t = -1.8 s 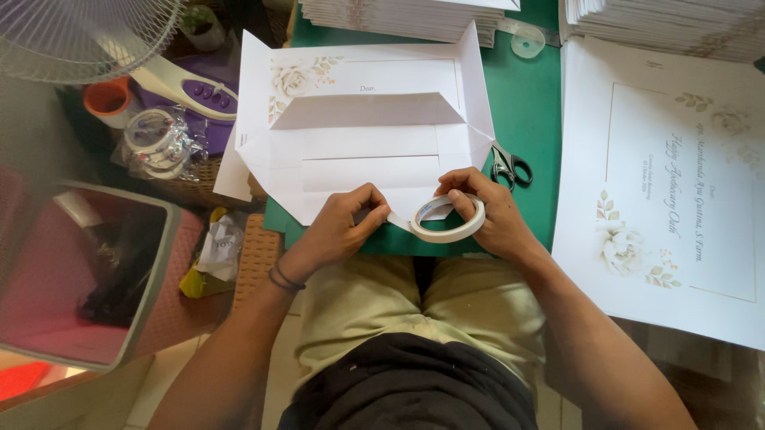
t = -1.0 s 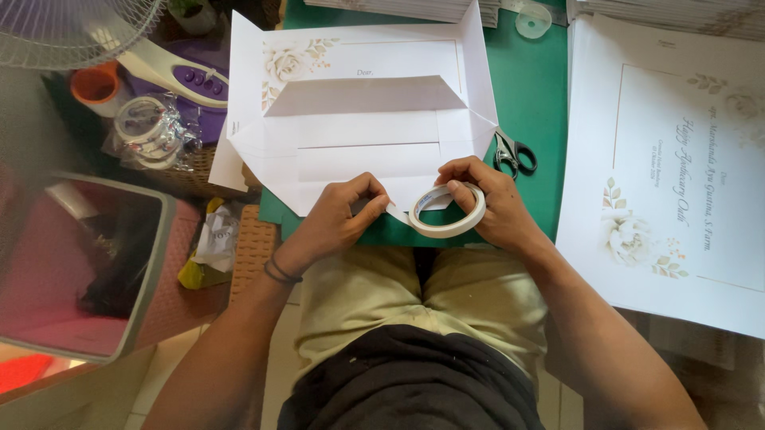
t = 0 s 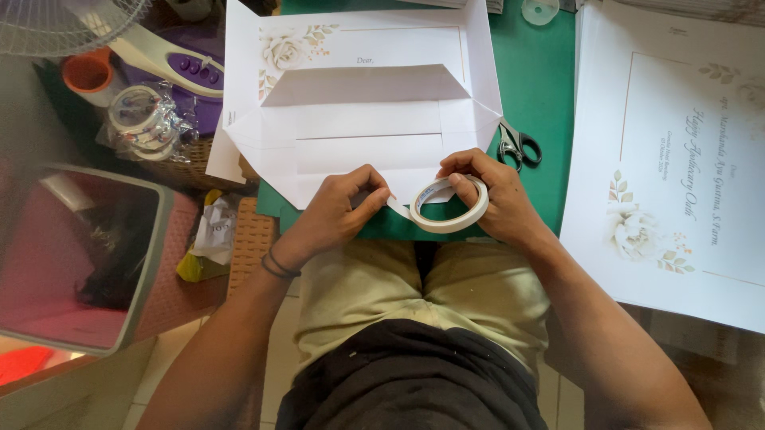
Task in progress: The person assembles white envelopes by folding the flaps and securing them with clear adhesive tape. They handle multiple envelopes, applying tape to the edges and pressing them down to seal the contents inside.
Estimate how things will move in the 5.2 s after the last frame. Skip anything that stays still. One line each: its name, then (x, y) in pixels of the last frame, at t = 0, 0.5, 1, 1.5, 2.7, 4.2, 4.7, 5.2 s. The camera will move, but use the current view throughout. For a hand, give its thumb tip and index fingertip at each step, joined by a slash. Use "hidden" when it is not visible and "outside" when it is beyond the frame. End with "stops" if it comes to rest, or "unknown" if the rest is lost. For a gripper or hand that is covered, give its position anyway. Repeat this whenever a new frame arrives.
white adhesive tape roll: (449, 203) (452, 207) (456, 194) (459, 187) (466, 220) (459, 183) (463, 154) (473, 161)
black-handled scissors: (514, 142) (514, 142) (514, 142) (514, 142) (514, 142) (502, 144) (531, 102) (487, 167)
left hand: (390, 193)/(383, 198) (389, 192)/(385, 198) (388, 191)/(385, 198) (388, 192)/(386, 199) (299, 197)/(290, 196) (450, 165)/(437, 172) (441, 160)/(432, 166) (446, 154)/(436, 155)
right hand: (451, 176)/(446, 170) (450, 176)/(444, 170) (460, 170)/(449, 156) (462, 167)/(454, 148) (453, 194)/(446, 189) (507, 158)/(514, 142) (548, 125)/(541, 84) (527, 167)/(506, 162)

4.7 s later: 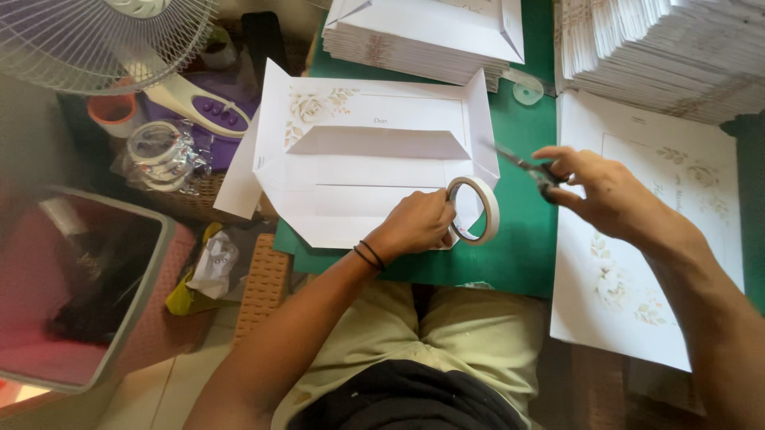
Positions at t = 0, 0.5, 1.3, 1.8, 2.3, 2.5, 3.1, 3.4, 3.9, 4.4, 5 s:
white floral envelope: (377, 159) (377, 159) (377, 159) (385, 169) (402, 197) stops
white adhesive tape roll: (472, 210) (480, 217) (460, 254) (500, 214) (544, 170) stops
black-handled scissors: (537, 172) (492, 223) (525, 207) stops
left hand: (452, 215)/(442, 219) (457, 210)/(446, 209) (447, 236)/(438, 233) (356, 202)/(322, 156) (358, 227)/(328, 191) (358, 227)/(329, 190) (357, 225)/(331, 190) stops
right hand: (549, 192)/(542, 158) (525, 226)/(506, 221) (492, 227)/(485, 235) (498, 188)/(498, 150) (345, 172)/(348, 171) (341, 168)/(345, 165) (345, 159)/(348, 159) (338, 170)/(349, 166) (348, 166)/(354, 166) (342, 169)/(351, 167) (629, 95)/(619, 111)

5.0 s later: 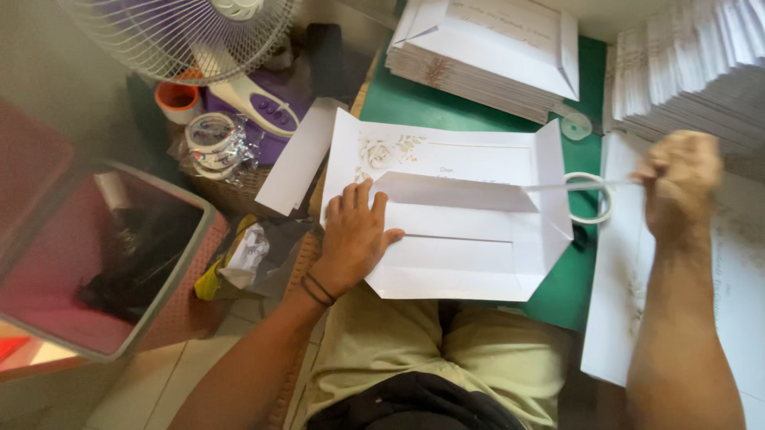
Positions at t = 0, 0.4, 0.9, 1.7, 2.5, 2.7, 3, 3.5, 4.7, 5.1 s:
white floral envelope: (445, 208) (443, 200) (446, 198) (445, 200) (449, 196) stops
left hand: (403, 237)/(383, 200) (398, 218)/(388, 178) (400, 213)/(390, 177) (397, 211)/(387, 177) stops
right hand: (681, 141)/(669, 154) (484, 249)/(475, 243) (384, 279)/(382, 259) (372, 277)/(379, 271) (379, 272)/(383, 267) (380, 272)/(384, 267) (382, 270)/(385, 268) (385, 269)/(389, 267) (386, 271)/(378, 261) (383, 271)/(380, 262)

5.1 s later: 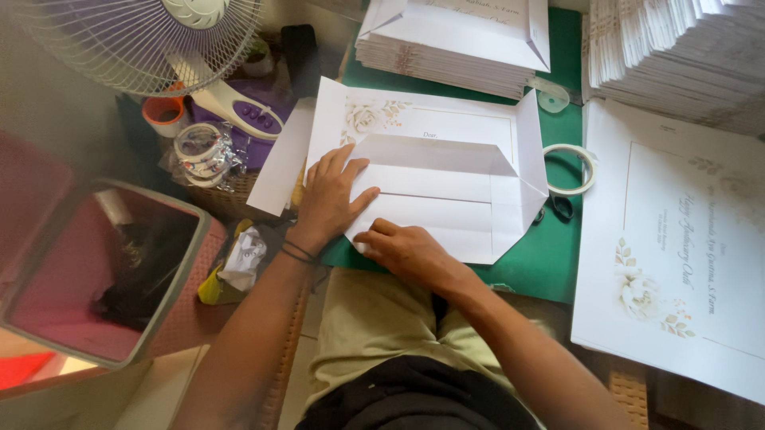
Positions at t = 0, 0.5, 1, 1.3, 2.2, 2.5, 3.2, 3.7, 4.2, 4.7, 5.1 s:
white rectangular card strip: (282, 158) (282, 158) (282, 158) (282, 158) (282, 158) (283, 155) (289, 152) (278, 119) (429, 208) (431, 199) (428, 200)
left hand: (375, 192)/(364, 161) (374, 195)/(363, 163) (371, 196)/(357, 163) (367, 192)/(348, 160) (285, 226)/(258, 208) (293, 220)/(254, 203) (277, 197)/(265, 187) (246, 130)/(203, 111) (363, 204)/(352, 180) (363, 208)/(346, 180) (402, 227)/(394, 189)
right hand: (366, 254)/(362, 245) (512, 244)/(501, 230) (669, 259)/(680, 239) (587, 236)/(598, 208) (478, 221)/(481, 211) (479, 222)/(482, 212) (479, 222)/(482, 211) (480, 222)/(481, 214) (501, 214)/(510, 192) stops

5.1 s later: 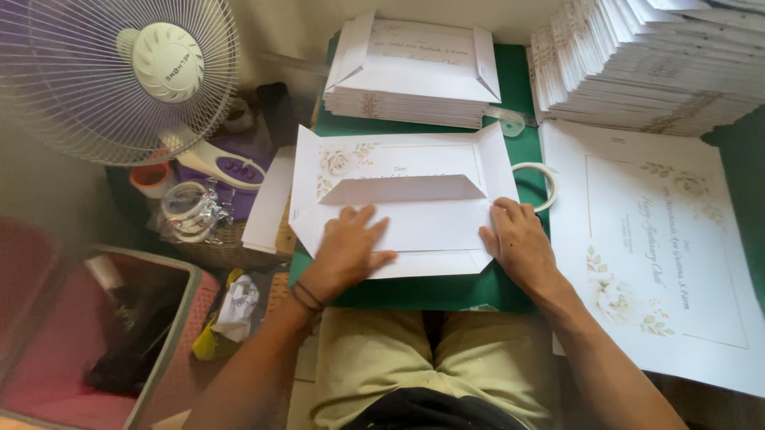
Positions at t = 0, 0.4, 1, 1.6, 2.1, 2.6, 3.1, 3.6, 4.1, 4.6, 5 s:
white floral envelope: (403, 203) (397, 202) (395, 204) (396, 204) (394, 213) (398, 202) (397, 192) (395, 228) (692, 245) (672, 251) hidden
white rectangular card strip: (408, 226) (405, 224) (395, 227) (403, 226) (392, 235) hidden hidden hidden hidden hidden hidden
left hand: (389, 253)/(378, 218) (423, 258)/(401, 221) (371, 242)/(344, 223) (334, 233)/(326, 192) (363, 281)/(340, 230) (384, 237)/(357, 194) (388, 239)/(368, 198) (382, 263)/(355, 225) (357, 223)/(333, 187) (364, 236)/(352, 214) (369, 238)/(359, 211)
right hand: (484, 229)/(489, 211) (476, 231)/(471, 201) (430, 257)/(411, 242) (357, 247)/(378, 247) (425, 231)/(423, 219) (427, 228)/(437, 200) (423, 255)/(428, 208) (414, 265)/(424, 231) (661, 252)/(686, 240) (404, 142)/(411, 106) (400, 157)/(410, 118)

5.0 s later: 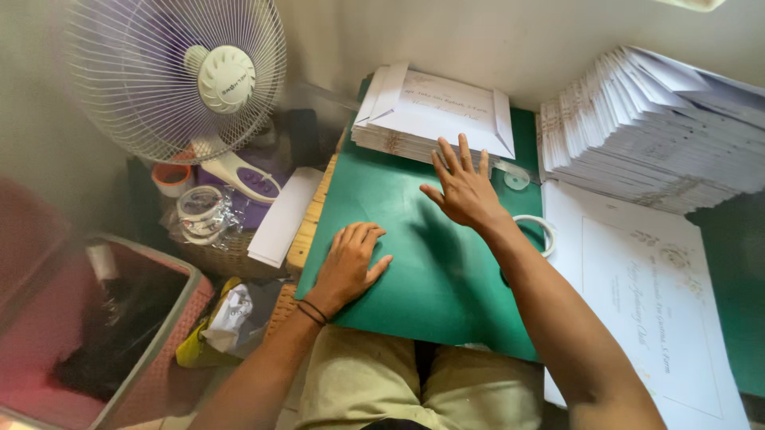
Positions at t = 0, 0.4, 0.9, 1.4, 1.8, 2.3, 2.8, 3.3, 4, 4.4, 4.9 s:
white adhesive tape roll: (532, 236) (532, 236) (532, 236) (532, 236) (536, 234) (509, 255) (500, 277) (477, 303) (488, 287) (497, 307) (498, 308)
white floral envelope: (436, 110) (440, 121) (399, 241) (392, 248) (387, 241) (391, 242) (404, 273) stops
left hand: (388, 259)/(382, 232) (387, 259)/(380, 230) (336, 253)/(325, 237) (360, 276)/(335, 226) (341, 257)/(323, 243) (337, 254)/(341, 222) (372, 311)/(371, 274) (420, 301)/(424, 296) (356, 268)/(357, 265) (352, 263)/(352, 258) (359, 264)/(355, 258)
right hand: (424, 188)/(438, 154) (421, 199)/(438, 163) (459, 302)/(462, 290) (475, 281)/(474, 245) (520, 256)/(526, 248) (527, 270)/(504, 267) (519, 287)/(505, 293) (493, 308)/(475, 312) (483, 295)/(473, 272) (491, 279)/(485, 278) (484, 280)/(478, 279)

